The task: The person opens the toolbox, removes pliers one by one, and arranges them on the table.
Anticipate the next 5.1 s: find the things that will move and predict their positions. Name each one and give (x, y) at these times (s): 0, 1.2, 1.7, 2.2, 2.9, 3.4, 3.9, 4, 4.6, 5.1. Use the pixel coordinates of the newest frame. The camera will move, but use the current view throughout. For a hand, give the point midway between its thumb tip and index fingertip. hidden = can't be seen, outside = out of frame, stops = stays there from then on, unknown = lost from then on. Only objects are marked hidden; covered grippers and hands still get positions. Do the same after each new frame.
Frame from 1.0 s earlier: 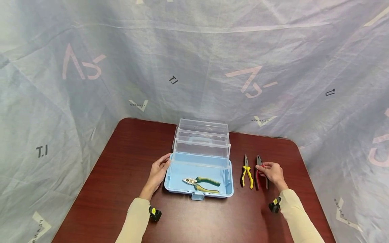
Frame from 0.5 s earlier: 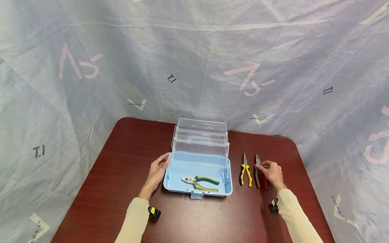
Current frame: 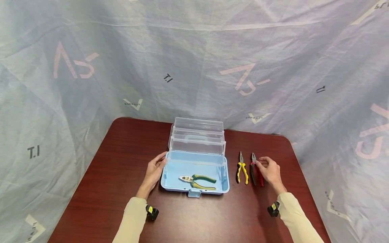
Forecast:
green and yellow handled pliers: (194, 181) (194, 181) (194, 181) (194, 181) (193, 181) (198, 180) (207, 173) (210, 169) (234, 161) (253, 161)
right hand: (259, 161) (226, 164) (209, 171) (196, 177) (192, 184) (195, 183) (204, 174) (207, 171) (233, 159) (252, 158)

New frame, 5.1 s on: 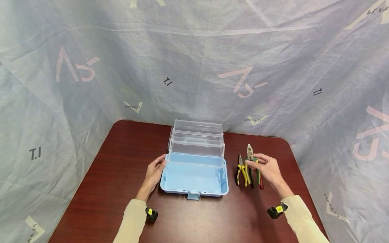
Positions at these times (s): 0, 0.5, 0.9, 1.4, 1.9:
green and yellow handled pliers: (252, 162) (265, 161) (272, 164) (271, 168) (271, 170)
right hand: (251, 159) (265, 159) (272, 162) (270, 166) (271, 168)

